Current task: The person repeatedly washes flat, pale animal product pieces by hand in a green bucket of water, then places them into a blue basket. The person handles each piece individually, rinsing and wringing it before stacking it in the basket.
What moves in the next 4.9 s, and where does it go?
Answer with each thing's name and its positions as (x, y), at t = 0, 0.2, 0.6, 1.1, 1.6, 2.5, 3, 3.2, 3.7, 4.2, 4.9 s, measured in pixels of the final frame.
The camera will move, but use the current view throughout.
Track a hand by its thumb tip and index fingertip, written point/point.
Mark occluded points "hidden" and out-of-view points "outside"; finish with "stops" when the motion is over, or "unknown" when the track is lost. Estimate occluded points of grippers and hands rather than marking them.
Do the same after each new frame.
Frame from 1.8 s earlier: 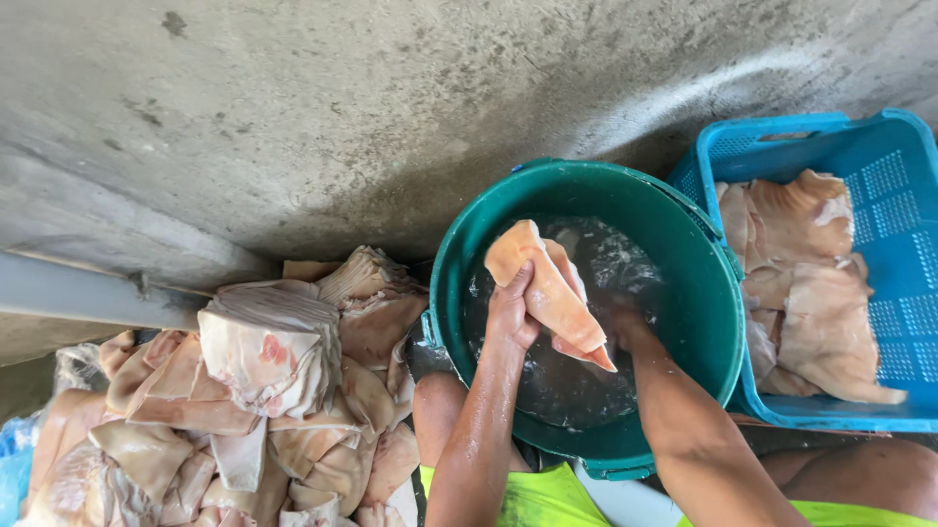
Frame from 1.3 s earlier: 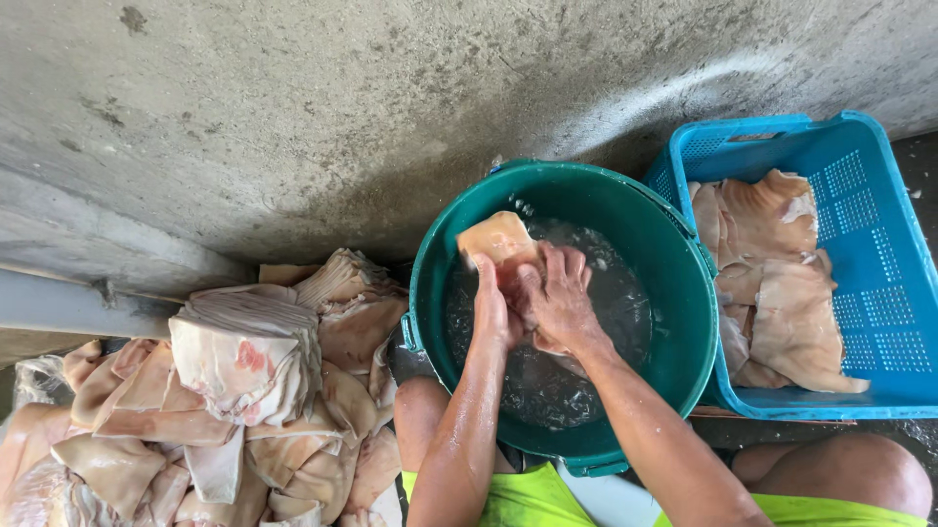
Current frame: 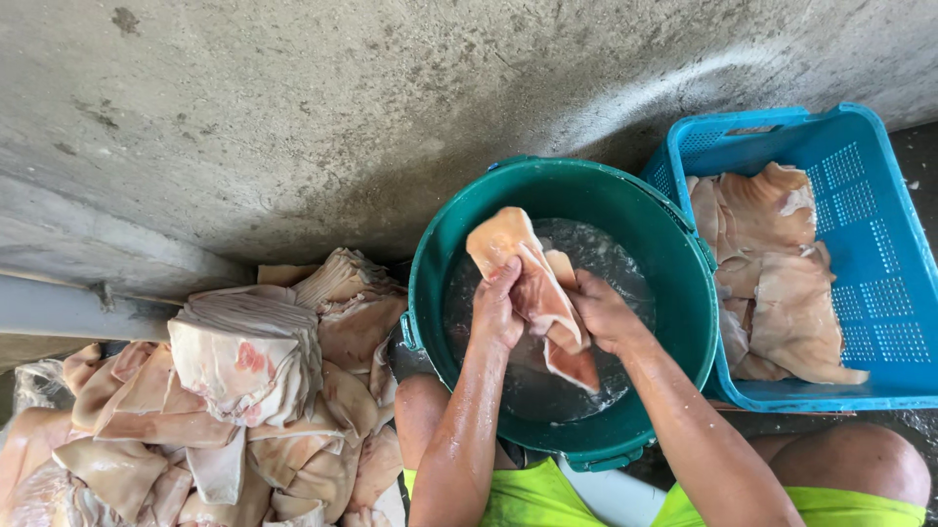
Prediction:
bunch of pig skin pieces: (528, 285) (506, 270) (567, 279) (742, 257) (794, 283) (732, 330) stops
bunch of pig skin pieces: hidden hidden hidden hidden hidden hidden hidden hidden (541, 270) (567, 286) (521, 262)
left hand: (512, 260)/(520, 254) (503, 258)/(508, 252) (551, 264)/(550, 246) (741, 246)/(717, 191) (801, 272)/(752, 239) (776, 261)/(748, 222) (542, 286)/(522, 249) (535, 296)/(515, 262) (540, 295)/(513, 255) (551, 308)/(536, 298) (520, 274)/(518, 262)
right hand: (556, 289)/(544, 283) (588, 263)/(596, 263) (573, 283)/(574, 254) (766, 264)/(776, 221) (826, 285)/(831, 256) (776, 242)/(778, 224) (555, 286)/(562, 248) (555, 314)/(560, 262) (556, 279)/(562, 274) (586, 230)/(579, 223) (557, 344)/(557, 339)

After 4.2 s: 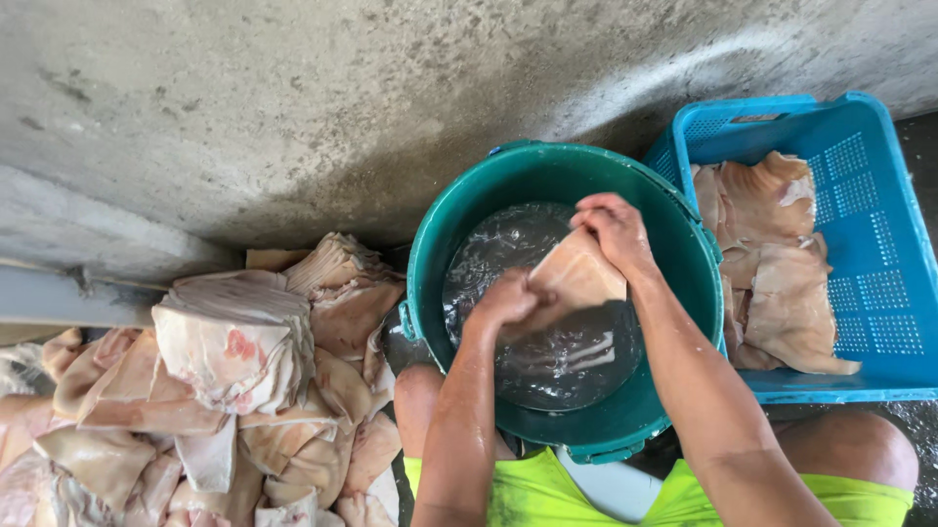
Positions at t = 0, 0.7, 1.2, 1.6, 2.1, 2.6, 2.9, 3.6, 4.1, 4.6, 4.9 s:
bunch of pig skin pieces: (572, 278) (527, 254) (556, 234) (507, 245) (519, 252) (528, 261) (494, 241) (498, 256) (533, 274) (555, 314) (530, 240)
left hand: (556, 301)/(539, 290) (526, 267)/(524, 254) (498, 243)/(524, 233) (508, 258)/(508, 241) (505, 253)/(509, 246) (501, 256)/(508, 246) (479, 244)/(487, 243) (480, 251)/(485, 248) (523, 265)/(529, 266) (536, 299)/(531, 301) (516, 262)/(537, 239)
right hand: (591, 221)/(584, 214) (558, 336)/(556, 331) (599, 223)/(584, 201) (547, 251)/(554, 228) (556, 366)/(551, 361) (531, 371)/(529, 366) (552, 284)/(545, 284) (580, 305)/(584, 281) (543, 271)/(536, 258) (552, 308)/(561, 280) (559, 279)/(565, 235)

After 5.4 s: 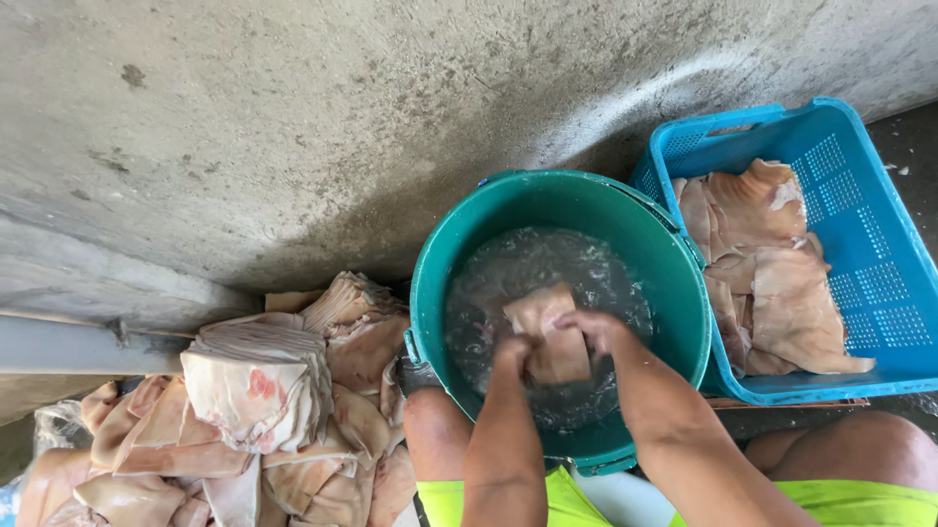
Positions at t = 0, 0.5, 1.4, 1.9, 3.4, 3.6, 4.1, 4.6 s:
bunch of pig skin pieces: (550, 334) (538, 247) (582, 269) (585, 277) (782, 189) (766, 184) (737, 197) (743, 196)
left hand: (547, 332)/(531, 325) (545, 278)/(534, 257) (561, 295)/(546, 272) (569, 300)/(550, 288) (777, 196)/(751, 176) (751, 210)/(716, 175) (719, 248)/(717, 209) (763, 192)/(764, 161)
right hand: (553, 324)/(553, 333) (567, 278)/(570, 241) (591, 292)/(593, 274) (598, 299)/(600, 286) (799, 193)/(829, 173) (785, 194)/(819, 167) (733, 222)/(748, 203) (784, 176)/(783, 161)

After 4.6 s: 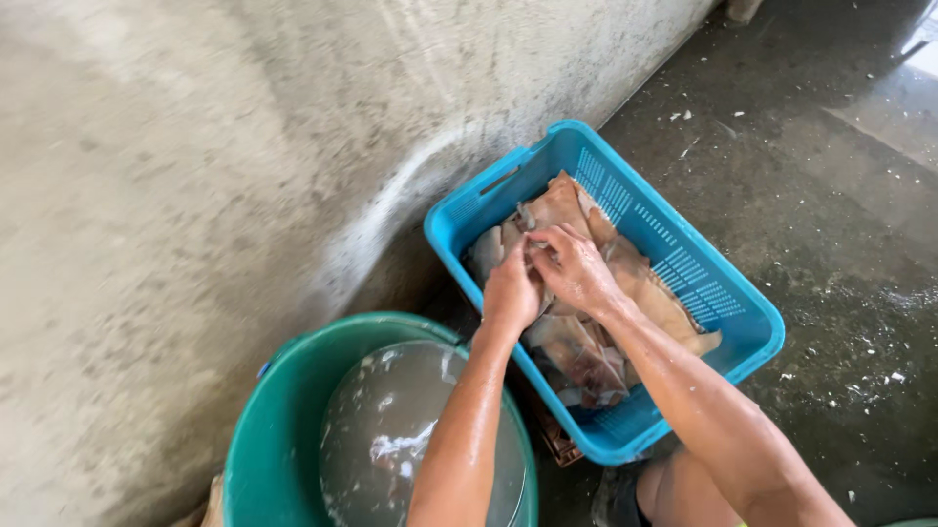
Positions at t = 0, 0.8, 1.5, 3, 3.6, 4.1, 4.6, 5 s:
bunch of red-stained pig skin pieces: hidden hidden hidden (279, 449) (351, 457) (416, 448) (457, 475) (386, 429)
left hand: (536, 266)/(525, 234) (376, 487)/(365, 461) (348, 498)/(338, 467) (283, 486)/(294, 466) (342, 461)/(349, 453) (398, 449)/(401, 450) (438, 483)/(435, 481) (394, 460)/(399, 458)
right hand: (538, 254)/(533, 237) (431, 472)/(420, 411) (386, 477)/(394, 450) (414, 473)/(386, 451) (442, 436)/(456, 425) (411, 417)/(404, 435) (439, 458)/(452, 456) (374, 442)/(374, 431)

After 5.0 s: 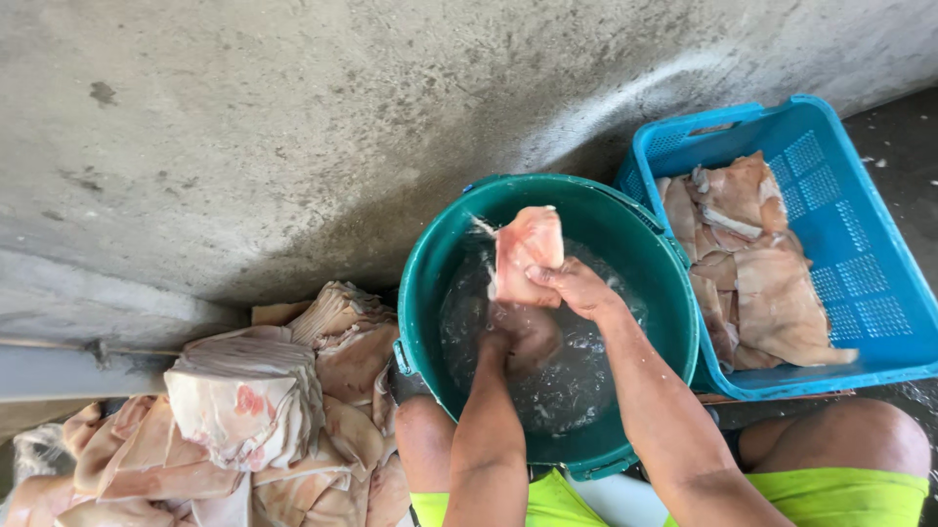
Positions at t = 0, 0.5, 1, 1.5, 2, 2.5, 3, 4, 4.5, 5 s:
bunch of red-stained pig skin pieces: (528, 278) (556, 330) (528, 292) (539, 320) (551, 230) (567, 300) (572, 297) (567, 294) (570, 292) (719, 243)
left hand: (514, 310)/(510, 314) (533, 343)/(527, 348) (525, 312)/(535, 317) (505, 290)/(514, 306) (542, 270)/(527, 248) (550, 309)/(533, 298) (549, 309)/(533, 300) (546, 308)/(526, 304) (547, 312)/(525, 312) (689, 264)/(655, 251)
right hand: (536, 273)/(526, 270) (562, 329)/(572, 331) (528, 278)/(522, 270) (554, 298)/(550, 305) (575, 263)/(578, 238) (581, 318)/(579, 284) (577, 326)/(575, 281) (582, 325)/(583, 283) (596, 319)/(586, 283) (749, 293)/(747, 257)

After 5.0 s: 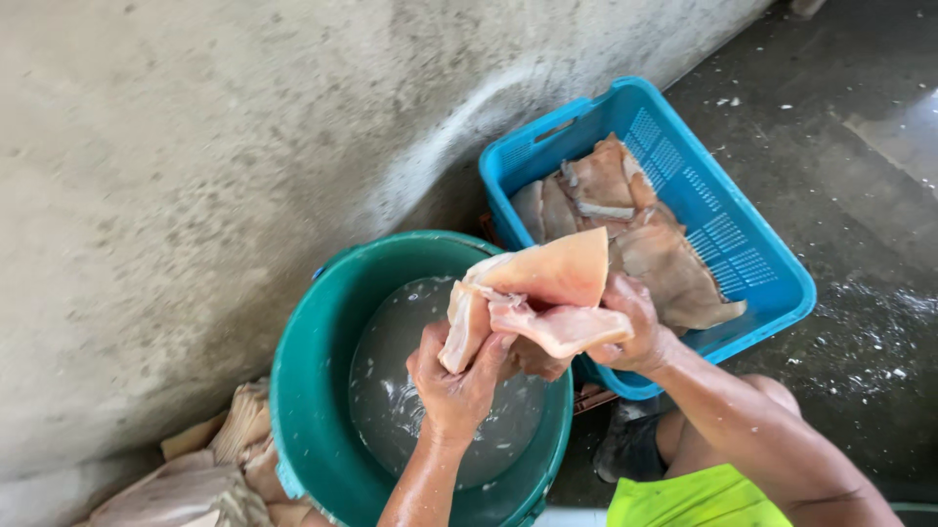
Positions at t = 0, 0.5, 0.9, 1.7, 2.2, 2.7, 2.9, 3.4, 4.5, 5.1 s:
bunch of red-stained pig skin pieces: (535, 297) (595, 210) (572, 200) (563, 216) stops
small whitish pig skin piece: hidden hidden hidden hidden hidden hidden hidden (463, 384) (345, 355) (327, 351)
left hand: (507, 334)/(475, 329) (571, 226)/(546, 211) (567, 254)/(543, 194) (547, 213)/(537, 184) (402, 375)/(389, 353) (412, 380)/(399, 357) (410, 381)/(395, 357) (407, 393)/(364, 345) (352, 377)/(349, 390) (325, 369)/(315, 343)
right hand: (581, 335)/(574, 294) (608, 213)/(617, 192) (580, 212)/(593, 184) (556, 199)/(553, 191) (438, 350)/(427, 295) (445, 390)/(449, 363) (434, 413)/(436, 392) (444, 360)/(434, 358) (412, 367)/(413, 363) (421, 303)/(406, 297)

